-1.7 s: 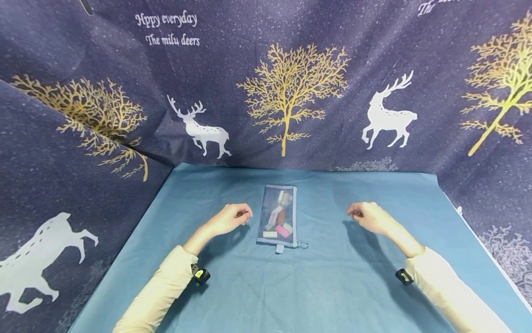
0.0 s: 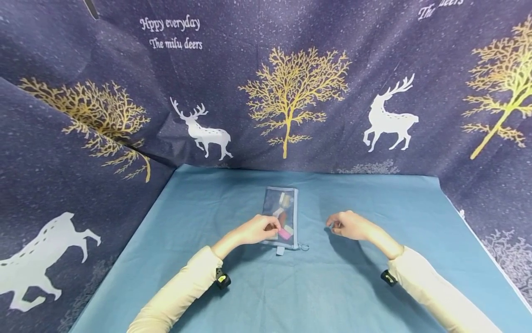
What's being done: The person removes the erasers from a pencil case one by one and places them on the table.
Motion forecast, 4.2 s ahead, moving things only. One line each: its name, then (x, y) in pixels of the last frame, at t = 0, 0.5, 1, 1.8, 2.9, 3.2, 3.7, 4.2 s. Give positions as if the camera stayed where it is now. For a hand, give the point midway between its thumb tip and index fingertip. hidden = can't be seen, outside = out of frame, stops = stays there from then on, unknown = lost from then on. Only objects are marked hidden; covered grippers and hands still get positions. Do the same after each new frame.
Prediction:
left hand: (278, 232) (283, 239) (288, 243) (293, 247) (293, 245) (293, 245) (293, 238) (291, 244)
right hand: (329, 230) (323, 235) (318, 239) (309, 243) (302, 247) (302, 249) (301, 249) (303, 243)

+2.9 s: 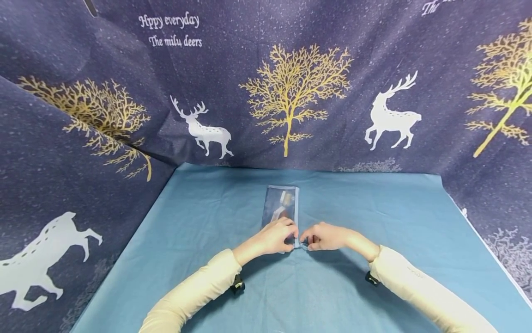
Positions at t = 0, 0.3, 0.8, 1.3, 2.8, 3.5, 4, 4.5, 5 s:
right hand: (303, 247) (303, 249) (302, 248) (304, 242) (301, 233) (301, 234) (303, 233) (304, 229) (306, 224)

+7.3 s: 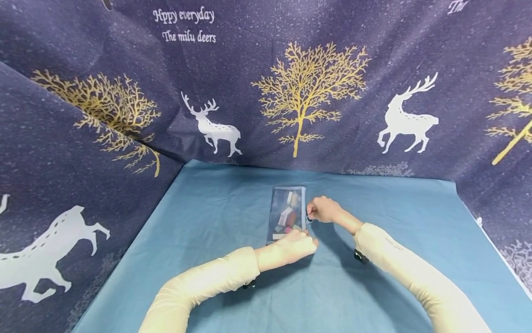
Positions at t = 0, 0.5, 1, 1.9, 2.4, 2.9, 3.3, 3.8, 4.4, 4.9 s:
left hand: (309, 246) (308, 246) (308, 246) (305, 246) (306, 245) (306, 246) (307, 248) (308, 249) (313, 245) (313, 234)
right hand: (309, 219) (308, 211) (310, 205) (311, 192) (312, 192) (312, 190) (312, 196) (315, 196) (316, 200) (313, 210)

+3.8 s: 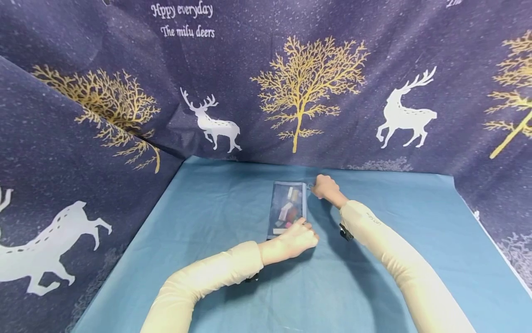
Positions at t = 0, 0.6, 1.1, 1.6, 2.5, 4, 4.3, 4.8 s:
left hand: (308, 243) (312, 239) (312, 228) (311, 228) (312, 220) (302, 215) stops
right hand: (314, 191) (315, 195) (312, 205) (310, 212) unknown

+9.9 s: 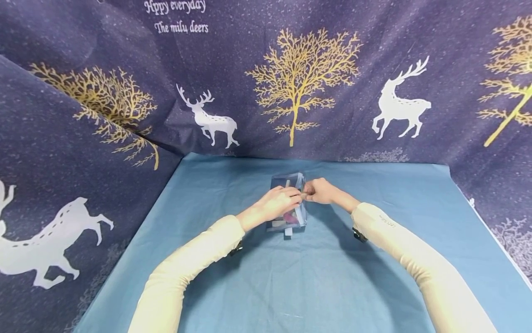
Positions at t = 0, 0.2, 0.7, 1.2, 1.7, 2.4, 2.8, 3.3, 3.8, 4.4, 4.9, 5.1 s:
tan rectangular eraser: (303, 197) (304, 197) (305, 196) (305, 197) (308, 196) (311, 195) (313, 195) (316, 195) (319, 195) (324, 195) (327, 196) (328, 197)
right hand: (304, 198) (306, 198) (306, 198) (307, 198) (308, 197) (313, 195) (314, 195) (317, 195) (320, 194) (324, 195) stops

